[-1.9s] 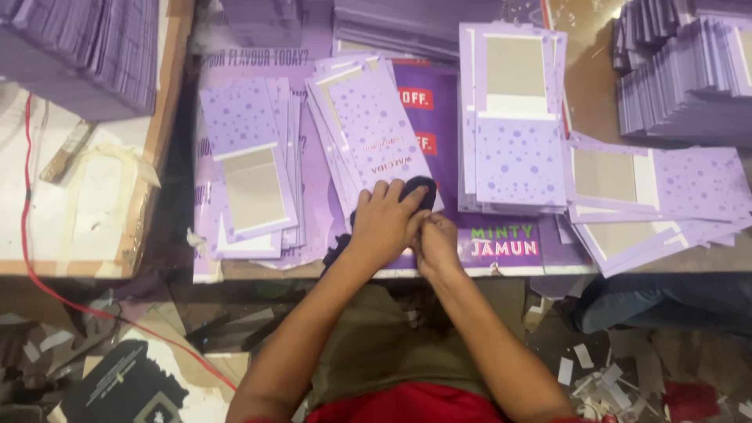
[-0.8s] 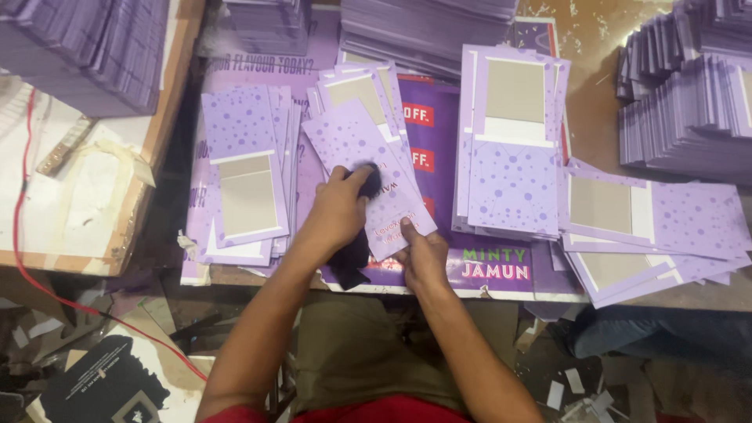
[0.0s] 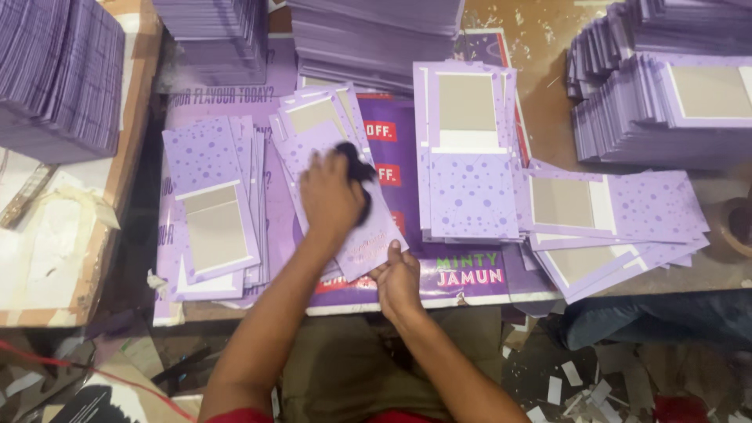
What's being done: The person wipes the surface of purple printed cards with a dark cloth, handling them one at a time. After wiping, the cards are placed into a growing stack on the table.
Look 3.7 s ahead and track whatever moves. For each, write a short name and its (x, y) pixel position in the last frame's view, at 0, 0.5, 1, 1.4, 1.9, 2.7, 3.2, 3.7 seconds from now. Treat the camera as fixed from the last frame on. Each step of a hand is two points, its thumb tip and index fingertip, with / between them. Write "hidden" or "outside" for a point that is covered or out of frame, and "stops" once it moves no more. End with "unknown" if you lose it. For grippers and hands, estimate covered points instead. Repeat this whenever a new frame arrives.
black wiping cloth: (358, 179) (395, 214) (308, 127) (370, 188) (319, 157) (368, 287) (297, 299) (380, 269)
purple printed card with white panel: (347, 202) (335, 200) (330, 194) (331, 189) (336, 205) (338, 210) (353, 217) (325, 209)
left hand: (353, 185)/(342, 158) (379, 224)/(393, 209) (308, 125)/(308, 110) (359, 215)/(375, 203) (315, 152)/(319, 137) (377, 279)/(383, 274) (323, 283)/(325, 277) (392, 260)/(392, 236)
right hand: (395, 245)/(378, 243) (400, 247)/(389, 237) (398, 239)/(383, 234) (401, 239)/(391, 233) (397, 239)/(382, 233) (405, 241)/(390, 238) (414, 243)/(388, 236) (414, 245)/(378, 234)

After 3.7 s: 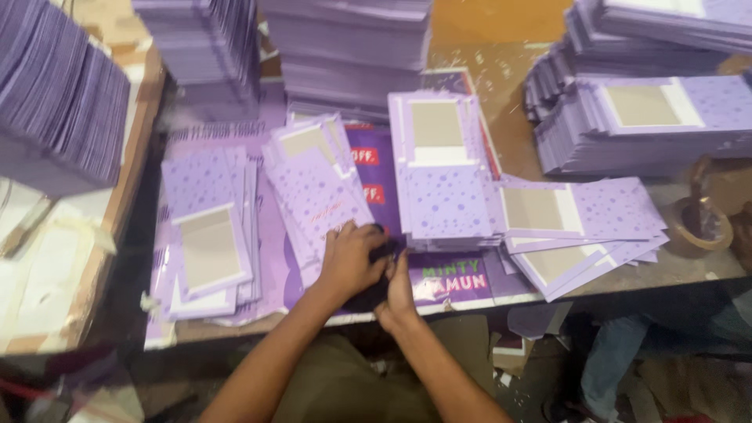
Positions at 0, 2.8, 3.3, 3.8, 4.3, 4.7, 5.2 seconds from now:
black wiping cloth: (376, 273) hidden (377, 239) (381, 240) (371, 217) (272, 163) (315, 300)
purple printed card with white panel: (327, 211) (406, 201) (354, 210) (353, 206) (356, 230) (349, 241) (343, 215)
right hand: (408, 254)/(374, 246) (476, 403)/(471, 386) (393, 271)/(392, 271) (394, 260)/(399, 258) (396, 265)/(398, 265) (395, 270)/(393, 273) (349, 274)/(345, 263)

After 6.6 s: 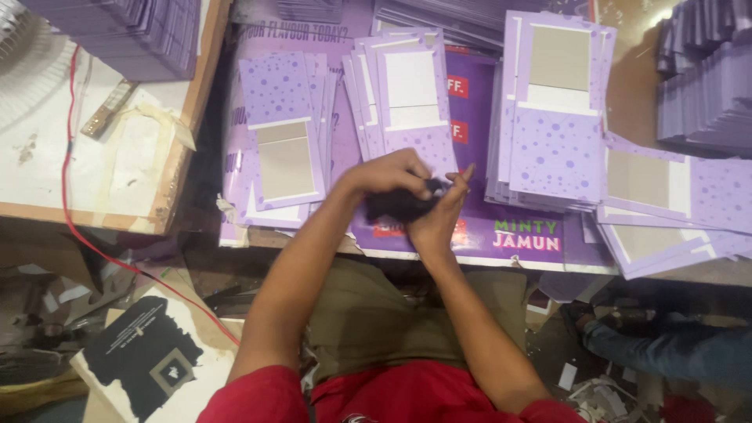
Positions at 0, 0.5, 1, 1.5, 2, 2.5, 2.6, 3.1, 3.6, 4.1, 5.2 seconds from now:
black wiping cloth: (403, 204) (374, 272) (383, 252) (371, 209) (434, 193) (397, 92) (408, 70) (439, 223) (357, 256) (435, 133) (371, 264)
purple printed card with white panel: (416, 120) (429, 89) stops
purple printed card with grey panel: (558, 109) (558, 109) (545, 101) (526, 122) (389, 147) (413, 152) (413, 146) (400, 141) (405, 123) (414, 119) (393, 128)
left hand: (420, 197)/(409, 196) (372, 246)/(389, 258) (393, 233)/(407, 229) (361, 199)/(358, 185) (445, 190)/(433, 170) (397, 56)/(388, 43) (411, 66)/(400, 48) (436, 228)/(441, 216) (360, 248)/(380, 243) (441, 142)/(438, 115) (372, 240)/(385, 249)
right hand: (400, 198)/(454, 169) (494, 164)/(566, 133) (505, 165)/(584, 116) (632, 184)/(532, 140) (448, 195)/(426, 187) (446, 200)/(427, 193) (446, 200)/(427, 192) (466, 191)/(443, 188) (426, 195)/(412, 164) (382, 204)/(449, 159) (467, 193)/(516, 162)

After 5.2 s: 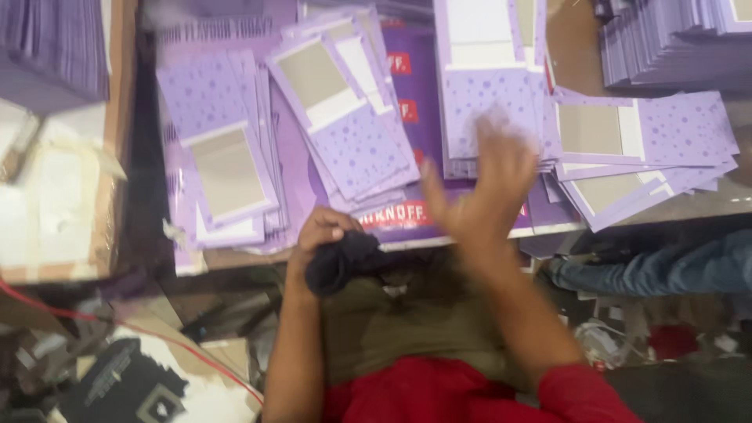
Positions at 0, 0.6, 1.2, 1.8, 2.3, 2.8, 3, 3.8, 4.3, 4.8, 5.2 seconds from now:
black wiping cloth: (341, 261) (321, 244) (454, 231) (485, 189) (488, 151) (452, 219) (459, 228) (369, 161) (357, 47) (366, 202) (311, 247)
purple printed card with white panel: (486, 68) (501, 61) (498, 56) (494, 38) (487, 53) (581, 13) (708, 3) (325, 113) (361, 103) (347, 108) (354, 87)
purple printed card with grey panel: hidden hidden hidden hidden hidden (498, 54) (497, 57) (482, 62) stops
left hand: (338, 235)/(354, 242) (305, 212)/(330, 214) (469, 197)/(469, 141) (494, 179)/(502, 136) (493, 169)/(497, 147) (480, 186)/(495, 145) (477, 189)/(498, 137) (381, 173)/(366, 143) (361, 31)/(348, 16) (369, 191)/(372, 180) (295, 235)/(310, 222)
right hand: (426, 171)/(470, 131) (475, 121)/(518, 89) (475, 126)/(521, 117) (507, 102)/(519, 92) (500, 110)/(516, 97) (639, 27)/(599, 38) outside (396, 155)/(366, 147) (398, 161)/(381, 154) (399, 159)/(380, 157) (371, 178)/(359, 141)

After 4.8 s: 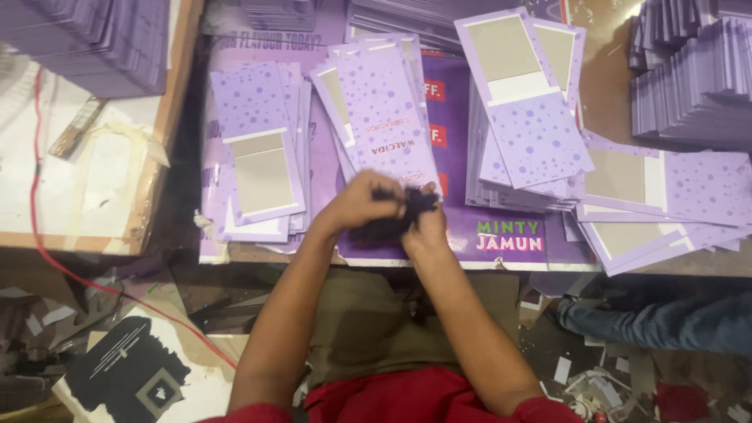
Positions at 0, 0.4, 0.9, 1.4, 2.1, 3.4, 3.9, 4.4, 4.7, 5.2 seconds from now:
black wiping cloth: (397, 217) (344, 255) (414, 146) (371, 225) (432, 188) (394, 214) (394, 214) (396, 212) (375, 205) (352, 199)
purple printed card with white panel: (385, 127) (399, 105) (389, 121) (394, 122) (388, 128) (381, 127) (381, 127) (381, 127) (381, 127) hidden
purple printed card with grey panel: (522, 99) (522, 99) (522, 99) (522, 99) (522, 99) (508, 90) (500, 88) (524, 37) (557, 105) (374, 121)
left hand: (402, 208)/(405, 197) (330, 242)/(345, 231) (420, 158)/(419, 133) (391, 204)/(392, 214) (416, 208)/(411, 200) (401, 176)/(393, 202) (400, 178)/(393, 203) (401, 179)/(394, 203) (346, 162)/(363, 182) (360, 180)/(359, 182)
right hand: (430, 180)/(411, 176) (405, 195)/(398, 159) (367, 207)/(447, 167) (388, 202)/(446, 163) (377, 211)/(453, 176) (516, 192)/(540, 107) (467, 171)/(521, 105) (544, 111)/(560, 97) (637, 174)/(634, 144) (405, 186)/(405, 166)

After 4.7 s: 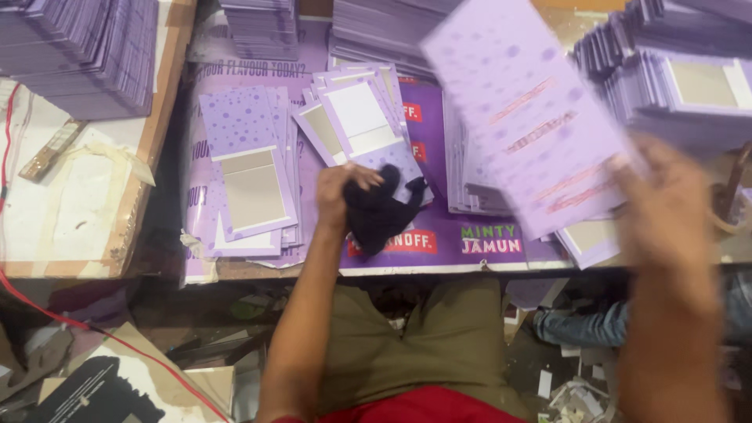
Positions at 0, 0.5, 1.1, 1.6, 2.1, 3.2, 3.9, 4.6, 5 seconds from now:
black wiping cloth: (380, 209) (362, 202) (364, 174) (386, 192) (382, 109) (431, 175) (398, 226) (385, 263) (408, 151)
purple printed card with grey panel: (531, 115) (368, 140) (388, 148) (375, 133) (374, 146) (364, 133) (365, 142) (385, 148) (386, 156)
left hand: (353, 171)/(367, 189) (370, 184)/(367, 187) (394, 107)/(386, 95) (397, 204)/(403, 175) (356, 70)/(332, 41) (414, 195)/(420, 177) (378, 228)/(379, 223) (364, 269)/(366, 263) (399, 173)/(402, 144)
right hand: (602, 164)/(596, 142) (401, 196)/(399, 179) (412, 197)/(405, 188) (411, 192)/(405, 183) (412, 191)/(402, 183) (418, 200)/(419, 192) (422, 187)/(411, 183) (402, 230)/(393, 206) (383, 225)/(445, 189)

